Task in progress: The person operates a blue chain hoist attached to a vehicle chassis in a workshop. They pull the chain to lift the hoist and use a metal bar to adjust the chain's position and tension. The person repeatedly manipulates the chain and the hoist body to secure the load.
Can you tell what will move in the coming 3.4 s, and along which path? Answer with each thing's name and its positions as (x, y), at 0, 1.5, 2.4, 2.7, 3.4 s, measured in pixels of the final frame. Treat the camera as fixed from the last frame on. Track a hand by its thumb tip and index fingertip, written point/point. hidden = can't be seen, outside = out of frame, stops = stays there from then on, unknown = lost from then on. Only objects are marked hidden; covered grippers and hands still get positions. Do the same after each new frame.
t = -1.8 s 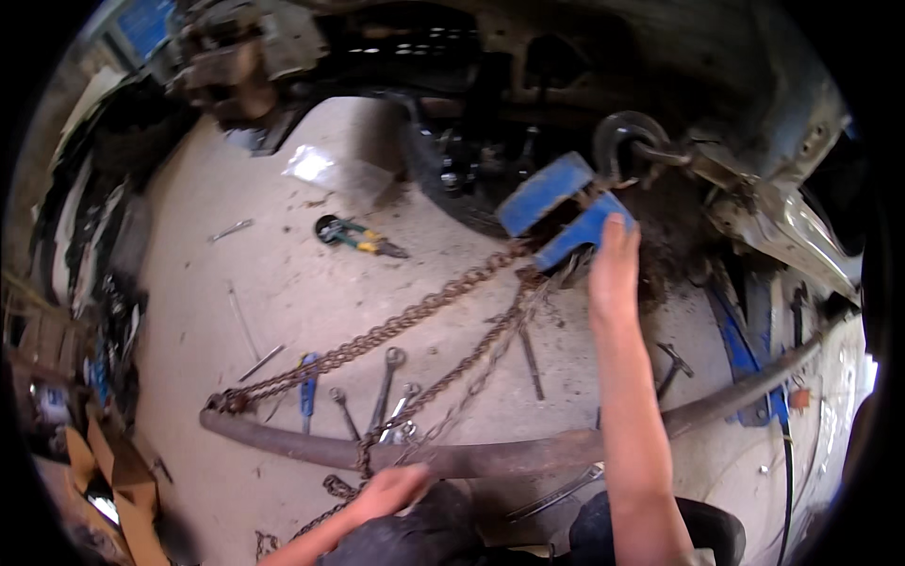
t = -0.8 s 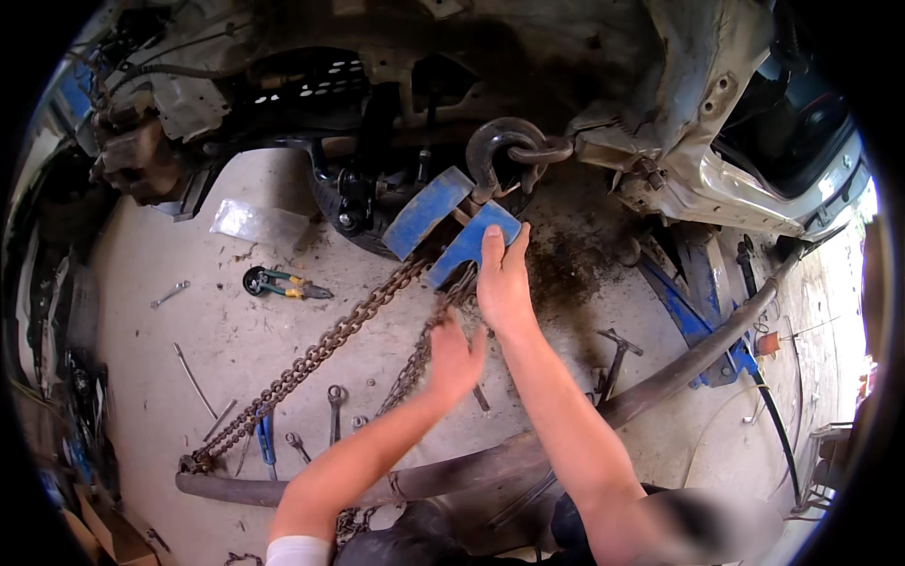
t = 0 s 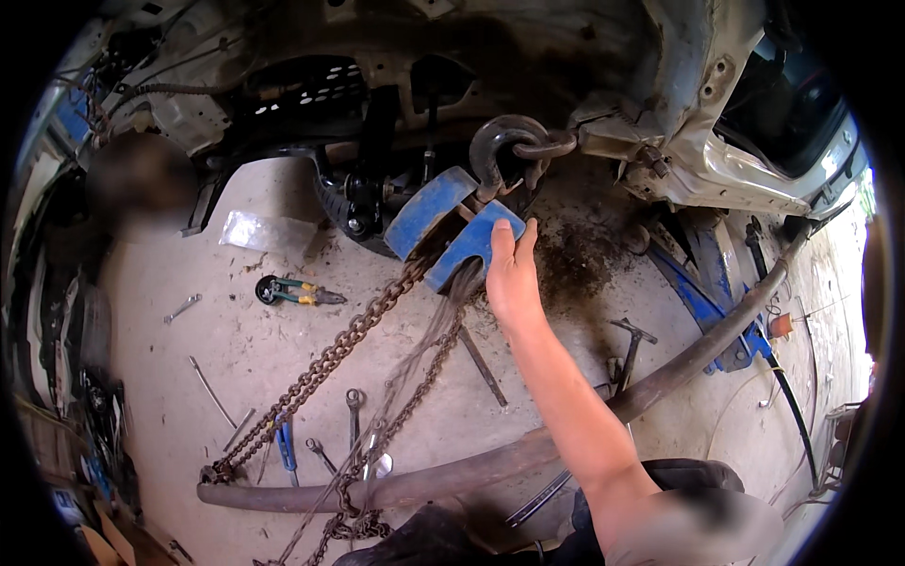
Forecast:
thin hoist hand chain: (389, 396) (377, 399) (408, 359) (364, 398) (412, 382)
left hand: outside outside (451, 350)/(454, 367) (318, 535)/(329, 528) (417, 468)/(412, 442)

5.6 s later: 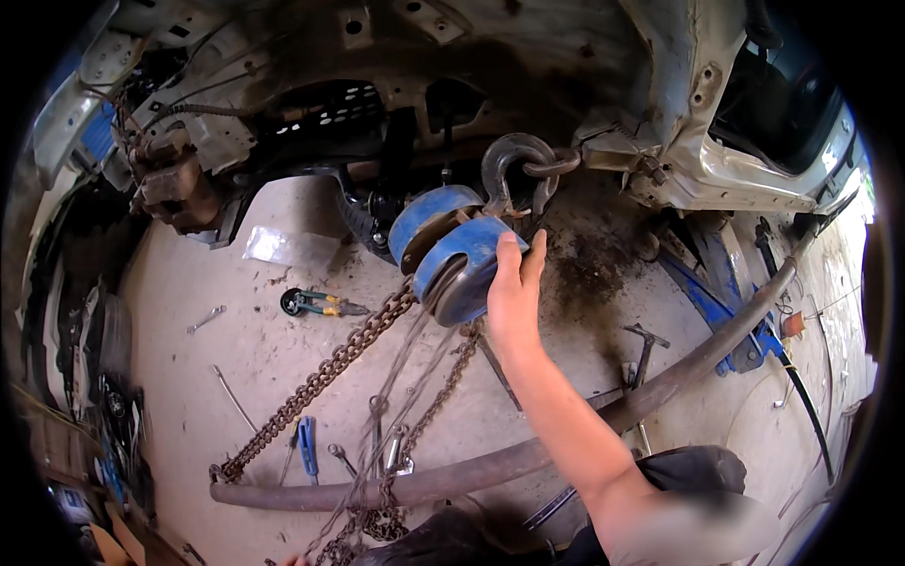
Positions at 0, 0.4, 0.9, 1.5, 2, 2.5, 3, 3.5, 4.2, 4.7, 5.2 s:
thin hoist hand chain: (382, 410) (403, 411) (421, 375) (399, 476) (381, 503) (376, 502) (354, 493) (330, 488) (333, 494) (279, 488) (308, 476)
left hand: (317, 551)/(323, 550) outside (463, 356)/(456, 356) outside outside (270, 537)/(267, 535) (306, 551)/(307, 544) outside outside (235, 506)/(254, 516) outside
right hand: (509, 234)/(542, 235) (505, 241)/(530, 241) (510, 257)/(534, 245) (495, 302)/(533, 305) (375, 470)/(390, 470) (333, 565)/outside outside (288, 529)/(293, 525) (301, 524)/(288, 501) (150, 560)/(160, 559) (290, 496)/(274, 474)

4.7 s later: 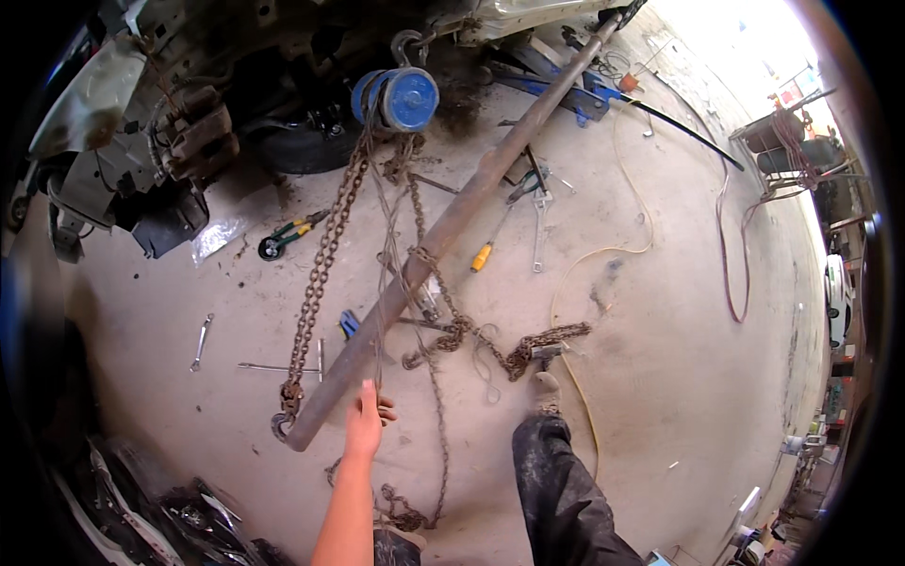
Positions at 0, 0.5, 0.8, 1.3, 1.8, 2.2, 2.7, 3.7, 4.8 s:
thin hoist hand chain: (379, 347) (385, 333) (367, 374) (376, 397) (371, 410) (373, 421) (372, 414) (347, 431) (357, 409)
left hand: (364, 396)/(378, 405) outside (340, 509)/(349, 510) outside (325, 510)/(336, 513) outside (341, 538)/(347, 543) (328, 515)/(353, 519) (330, 550)/(329, 545)
right hand: outside (395, 327)/(367, 338) (349, 501)/(351, 495) (390, 487)/(387, 482) (346, 534)/(351, 534) (384, 508)/(386, 504) (357, 487)/(365, 490) (359, 526)/(360, 530) (338, 523)/(344, 529)

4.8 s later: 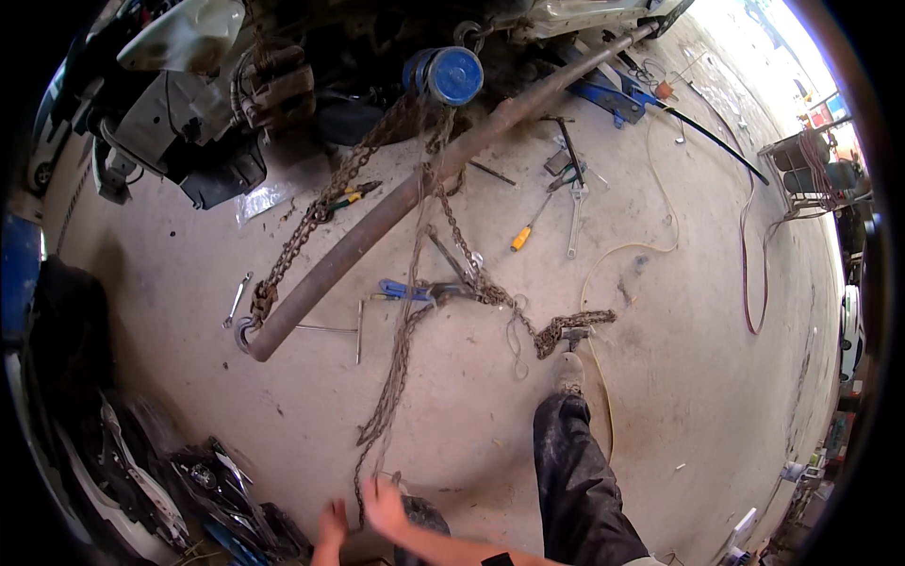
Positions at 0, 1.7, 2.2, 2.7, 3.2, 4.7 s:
thin hoist hand chain: (396, 368) (395, 398) (385, 389) (367, 242) (347, 247) (333, 258)
left hand: (348, 510)/(346, 506) (388, 527)/(381, 535) (332, 533)/(322, 533) (363, 257)/(365, 276) (296, 427)/(292, 422) (291, 375)/(295, 377)
right hand: (364, 479)/(368, 487) (418, 425)/(410, 424) (399, 306)/(394, 320) (290, 479)/(294, 482) (381, 221)/(358, 234) (357, 223)/(333, 227)

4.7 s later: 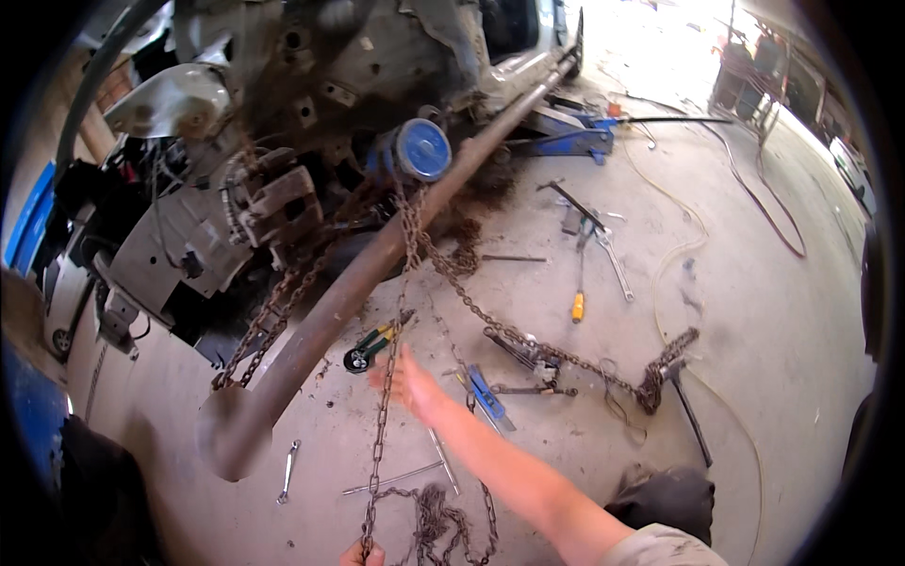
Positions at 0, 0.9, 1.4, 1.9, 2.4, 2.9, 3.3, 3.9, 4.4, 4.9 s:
thin hoist hand chain: (387, 396) (394, 334) (339, 436) (382, 377) (342, 394) (315, 434) (398, 360) (346, 394) (384, 387) (365, 390)
left hand: (375, 543)/(382, 545) (411, 271)/(414, 295) outside (350, 410)/(362, 414) (350, 451)/(335, 454) outside (386, 323)/(399, 337) (319, 563)/(325, 560) (368, 360)/(387, 374) (383, 429)/(373, 420)
right hand: (403, 347)/(376, 362) (378, 371)/(365, 395) outside (379, 400)/(367, 426) (305, 536)/(305, 535) (317, 510)/(306, 511) (390, 395)/(378, 417) outside (389, 412)/(375, 435) (339, 509)/(339, 521)

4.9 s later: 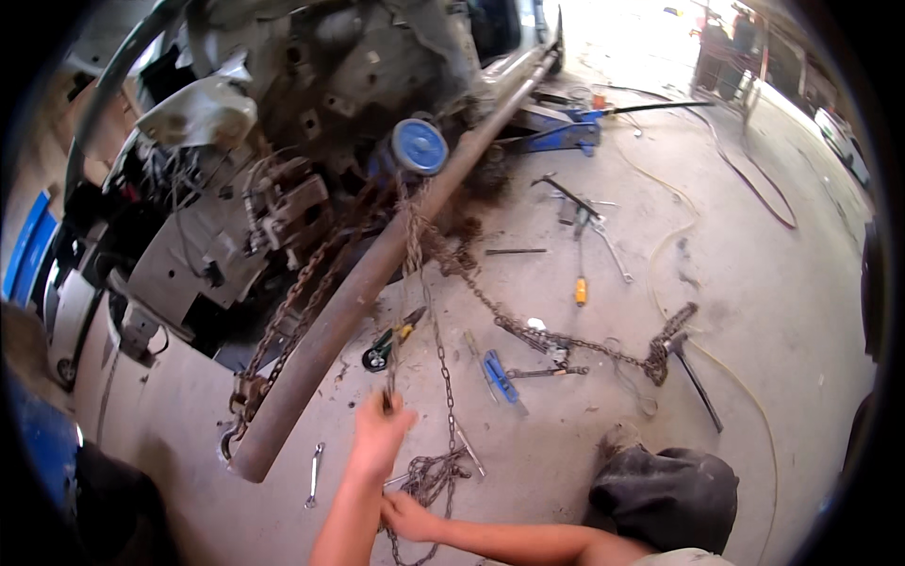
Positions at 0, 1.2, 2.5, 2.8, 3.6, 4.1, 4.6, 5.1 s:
thin hoist hand chain: (392, 382) (331, 445) (369, 419) (384, 395) (405, 356) (433, 352) (412, 334) (370, 344)
left hand: (413, 415)/(403, 409) outside (370, 563)/(361, 559) (375, 551)/(375, 554) (434, 320)/(417, 327) (429, 256)/(433, 267) (388, 272)/(397, 290) (394, 362)/(372, 368)
right hand: (373, 502)/(374, 514) outside outside (404, 411)/(381, 414) (397, 410)/(392, 432) (436, 422)/(436, 451) (414, 397)/(407, 422) (443, 341)/(433, 355)

